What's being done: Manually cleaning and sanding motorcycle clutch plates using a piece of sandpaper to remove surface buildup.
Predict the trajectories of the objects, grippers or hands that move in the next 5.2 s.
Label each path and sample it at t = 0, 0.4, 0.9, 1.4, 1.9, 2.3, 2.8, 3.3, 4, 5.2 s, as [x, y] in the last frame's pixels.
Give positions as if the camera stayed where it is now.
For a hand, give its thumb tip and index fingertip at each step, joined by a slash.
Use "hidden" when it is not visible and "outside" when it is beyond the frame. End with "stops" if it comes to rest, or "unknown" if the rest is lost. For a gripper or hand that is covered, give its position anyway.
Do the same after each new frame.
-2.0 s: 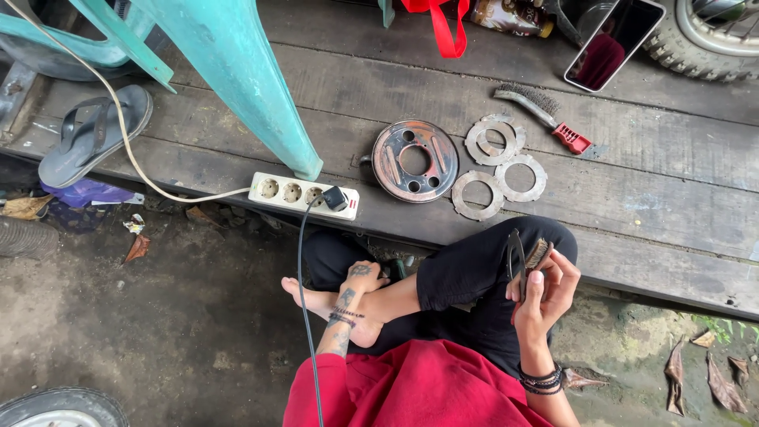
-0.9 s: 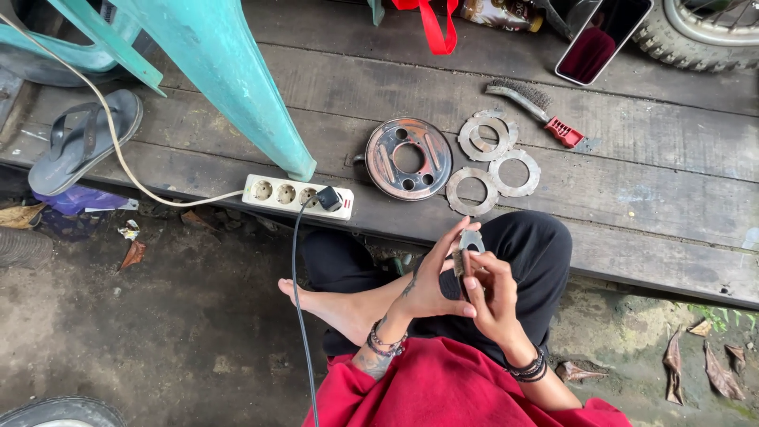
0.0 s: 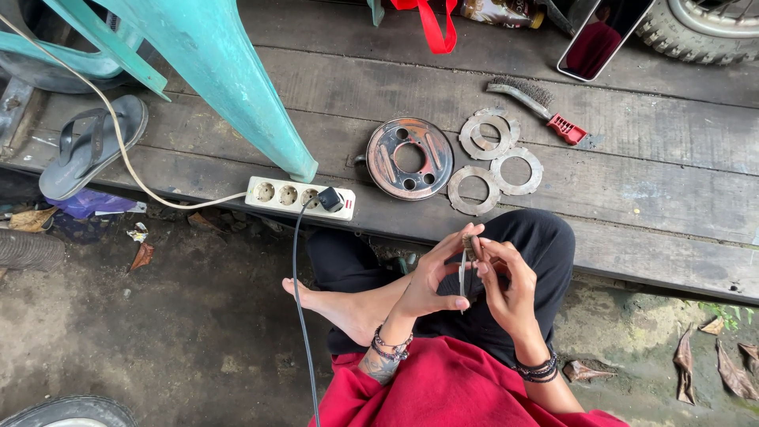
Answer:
metal clutch plate ring: [463, 274] [475, 278] [466, 275] [469, 274] [467, 278] [466, 283] [465, 285] [471, 293] [474, 272] [466, 273]
small wire brush with thin red handle: [478, 257] [486, 251] [481, 253] [484, 255] [491, 255] [506, 249] [501, 256] [508, 257] [484, 274] [462, 274]
left hand: [471, 307]/[472, 224] [478, 321]/[483, 234] [475, 312]/[470, 223] [470, 311]/[473, 227] [454, 294]/[484, 237] [447, 280]/[491, 259] [451, 276]/[491, 266] [461, 297]/[500, 272] [478, 305]/[482, 236] [465, 300]/[474, 230]
right hand: [481, 263]/[481, 241] [498, 254]/[498, 238] [485, 260]/[483, 243] [490, 261]/[487, 247] [492, 256]/[486, 250] [494, 254]/[484, 254] [494, 258]/[481, 262] [505, 259]/[496, 260] [484, 269]/[500, 243] [462, 281]/[464, 263]

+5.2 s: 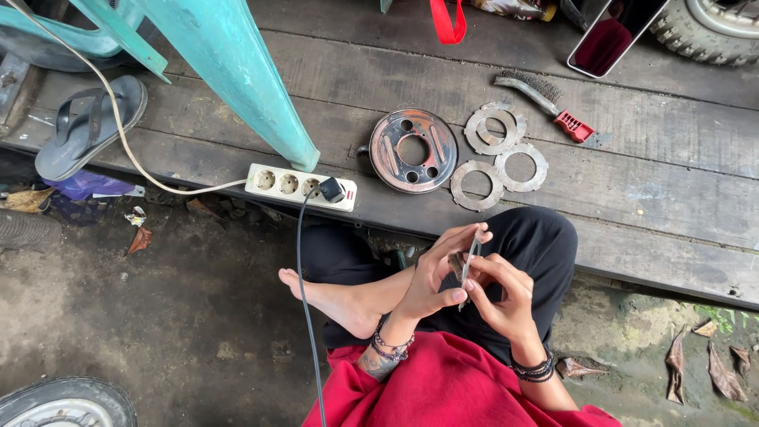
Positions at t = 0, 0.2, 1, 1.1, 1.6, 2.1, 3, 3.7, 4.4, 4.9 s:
small wire brush with thin red handle: [464, 269] [485, 276] [493, 261] [480, 272] [477, 276] [473, 285] [488, 267] [475, 278] [499, 244] [493, 244]
left hand: [466, 296]/[477, 225] [462, 295]/[486, 222] [484, 309]/[482, 232] [478, 298]/[474, 225] [471, 305]/[479, 229] [467, 299]/[474, 227] [480, 309]/[482, 230] [469, 288]/[465, 219] [444, 285]/[487, 249] [452, 279]/[482, 245]
right hand: [464, 277]/[466, 259] [482, 281]/[487, 262] [485, 259]/[492, 244] [474, 276]/[480, 262] [479, 281]/[483, 268] [476, 292]/[474, 282] [482, 265]/[485, 252] [471, 277]/[471, 253] [490, 249]/[482, 248] [484, 255]/[475, 255]

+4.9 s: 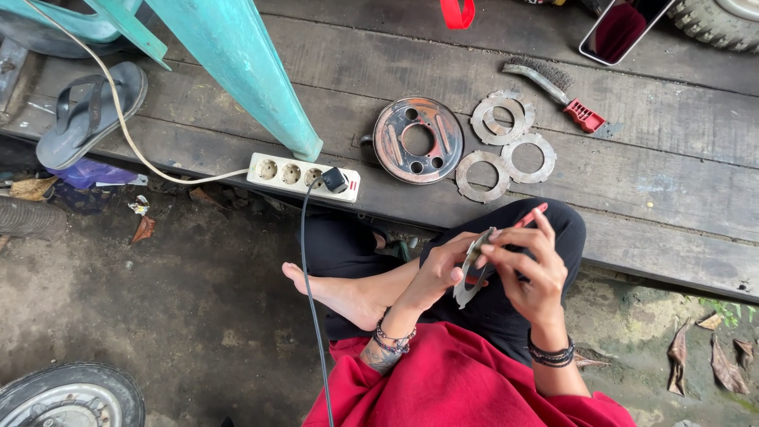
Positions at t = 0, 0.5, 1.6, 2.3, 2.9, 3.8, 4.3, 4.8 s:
metal clutch plate ring: [473, 268] [472, 267] [469, 266] [478, 277] [482, 276] [488, 277] [470, 268] [471, 265]
small wire brush with thin red handle: [504, 238] [499, 244] [501, 234] [508, 248] [501, 267] [505, 259] [496, 263] [490, 261]
left hand: [460, 273]/[492, 239] [464, 277]/[489, 234] [465, 280]/[488, 229] [475, 299]/[496, 240] [486, 305]/[498, 239] [498, 320]/[500, 239] [459, 302]/[480, 224] [470, 303]/[479, 228]
right hand: [494, 250]/[485, 249] [489, 257]/[481, 254] [496, 242]/[492, 237] [502, 260]/[499, 256] [500, 270]/[500, 267] [506, 257]/[514, 238] [492, 259]/[509, 224] [486, 249]/[496, 225]

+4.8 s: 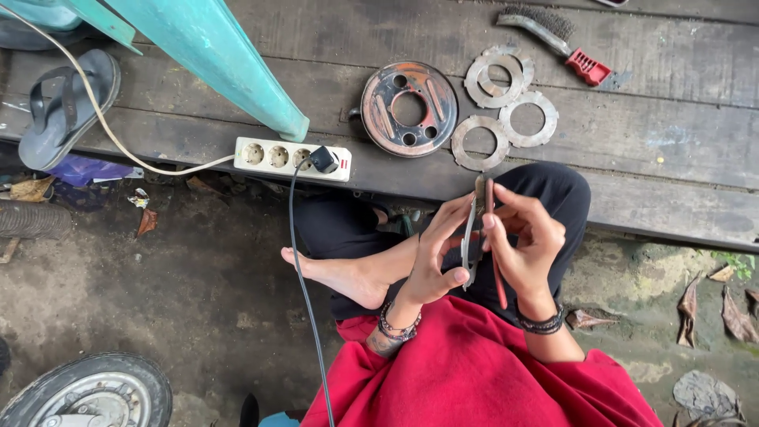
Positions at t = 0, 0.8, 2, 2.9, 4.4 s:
metal clutch plate ring: [471, 237] [465, 238] [495, 257] [484, 253] [420, 228]
small wire brush with thin red handle: [491, 229] [477, 247] [518, 239] [510, 220] [452, 222]
left hand: [471, 279]/[478, 195] [465, 271]/[476, 196] [493, 310]/[509, 221] [478, 290]/[501, 219] [438, 278]/[406, 185]
right hand: [486, 217]/[496, 190] [476, 249]/[482, 226] [509, 244]/[522, 226] [508, 235]/[512, 227] [466, 236]/[454, 217]

